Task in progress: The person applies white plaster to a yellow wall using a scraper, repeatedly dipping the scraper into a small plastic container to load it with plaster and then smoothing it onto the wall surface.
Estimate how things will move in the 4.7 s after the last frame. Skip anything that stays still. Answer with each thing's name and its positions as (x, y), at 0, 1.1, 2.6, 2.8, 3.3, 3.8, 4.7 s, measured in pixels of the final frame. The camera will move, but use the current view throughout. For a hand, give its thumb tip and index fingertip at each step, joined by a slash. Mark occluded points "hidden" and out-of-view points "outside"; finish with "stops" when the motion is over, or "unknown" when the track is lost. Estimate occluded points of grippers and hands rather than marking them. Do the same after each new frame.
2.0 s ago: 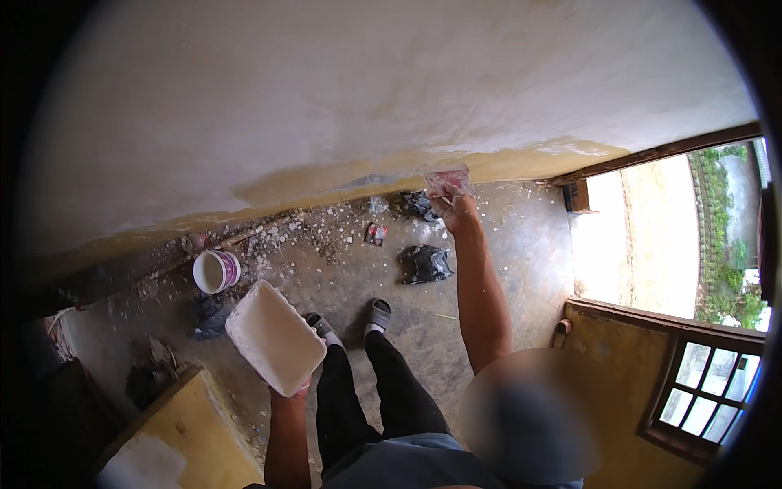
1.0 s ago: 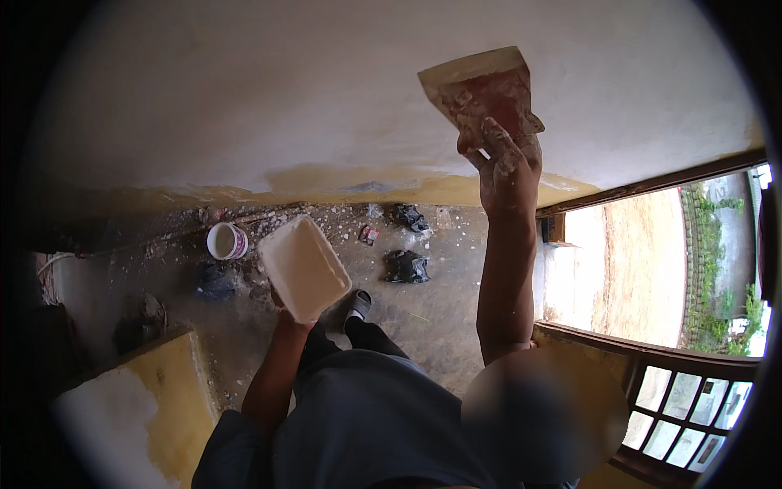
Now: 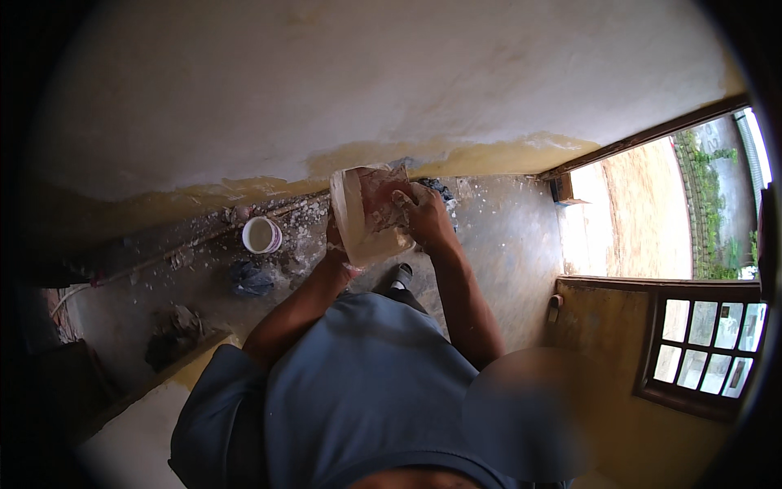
red plaster scraper: (382, 198) (528, 69) (485, 85) (515, 91) (546, 76) (495, 97) (470, 107)
white rectangular plaster container: (370, 216) (350, 194) (329, 196) (319, 206) (343, 200) (346, 210) (365, 206)
left hand: (355, 198)/(386, 187) (332, 193)/(351, 172) (313, 196)/(324, 170) (307, 202)/(315, 183) (331, 194)/(334, 173) (336, 212)/(343, 191) (364, 207)/(364, 190)
right hand: (399, 196)/(394, 194) (510, 79)/(511, 80) (492, 97)/(493, 93) (502, 99)/(511, 98) (545, 81)/(548, 76) (491, 111)/(493, 98) (461, 124)/(461, 106)

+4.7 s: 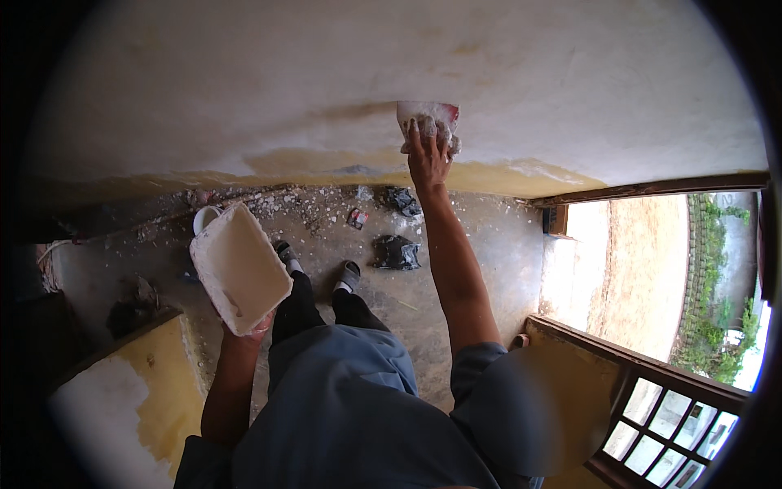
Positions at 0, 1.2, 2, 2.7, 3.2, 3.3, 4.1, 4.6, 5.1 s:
red plaster scraper: (429, 122) (472, 42) (469, 59) (467, 73) (520, 45) (508, 56) (443, 116) (422, 138) (421, 100)
white rectangular plaster container: (241, 269) (252, 256) (247, 259) (241, 263) stops
left hand: (234, 275)/(248, 244) (234, 258)/(254, 228) (224, 261)/(246, 229) (223, 268)/(248, 242) (213, 261)/(238, 228) (213, 257)/(237, 225) (214, 257)/(237, 231) (217, 263)/(244, 240) (218, 269)/(236, 241)
right hand: (414, 144)/(415, 121) (453, 66)/(452, 33) (527, 56)/(534, 34) (442, 91)/(451, 79) (498, 69)/(516, 44) (520, 21)/outside (550, 54)/(561, 34) (419, 148)/(430, 133) (403, 125)/(406, 102)

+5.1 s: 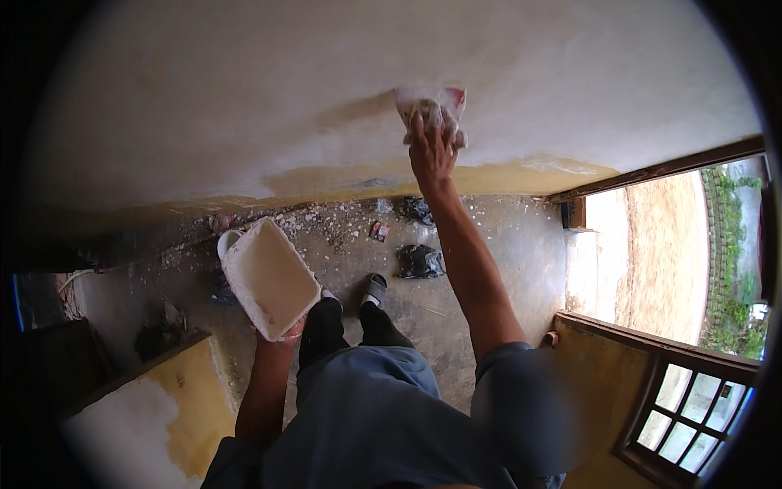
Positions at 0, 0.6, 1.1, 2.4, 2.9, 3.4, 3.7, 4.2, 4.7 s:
red plaster scraper: (431, 110) (433, 32) (574, 20) (424, 138) (386, 141) (371, 106) (398, 159) (387, 158) (481, 104)
white rectangular plaster container: (271, 279) (271, 279) (269, 279) (279, 285) (277, 293) (275, 297) (274, 298) (277, 296) (287, 289)
left hand: (251, 288)/(267, 260) (245, 280)/(263, 253) (243, 280)/(257, 250) (264, 289)/(289, 267) (264, 302)/(284, 280) (261, 305)/(280, 282) (263, 304)/(282, 283) (267, 302)/(286, 282) (274, 289)/(294, 274)
right hand: (417, 136)/(417, 113) (415, 68)/(406, 36) (544, 37)/(555, 6) (414, 152)/(418, 138) (371, 159)/(369, 143) (361, 137)/(347, 115) (389, 175)/(385, 155) (382, 174)/(384, 157) (460, 125)/(465, 112)

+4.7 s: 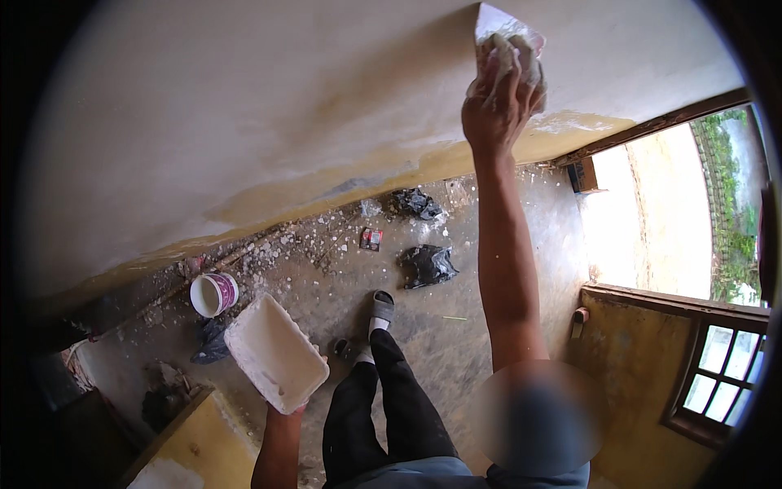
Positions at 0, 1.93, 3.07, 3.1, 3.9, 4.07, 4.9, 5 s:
red plaster scraper: (507, 44) (337, 320) (452, 160) (454, 160) (450, 118) (504, 87) (557, 112) (509, 154)
white rectangular plaster container: (276, 353) (332, 335) (337, 307) (337, 308) (338, 339) (346, 337) (348, 346) (348, 347)
left hand: (260, 359)/(281, 330) (295, 333)/(324, 302) (316, 308)/(339, 277) (317, 312)/(340, 279) (323, 342)/(334, 313) (332, 347)/(340, 312) unknown
right hand: (479, 79)/(486, 58) (355, 338)/(367, 309) (458, 162)/(456, 160) (459, 154)/(456, 153) (456, 107)/(450, 106) (509, 101)/(501, 95) (545, 133)/(541, 121) (511, 160)/(507, 153)

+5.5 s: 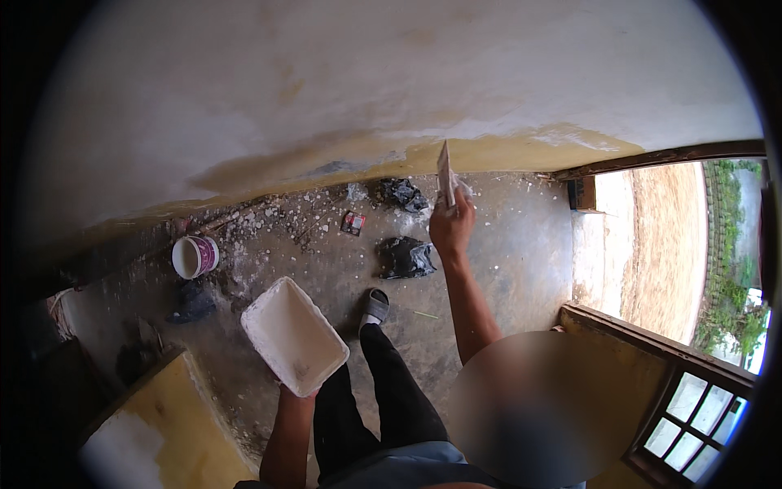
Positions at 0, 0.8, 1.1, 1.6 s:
red plaster scraper: (446, 175) (429, 169) (419, 123) (587, 90)
left hand: (282, 341)/(298, 311) (305, 352)/(308, 316) (301, 359)/(306, 317) (298, 363)/(293, 318)
right hand: (444, 194)/(451, 175) (431, 174)/(433, 165) (420, 120)/(419, 118) (570, 116)/(593, 110)

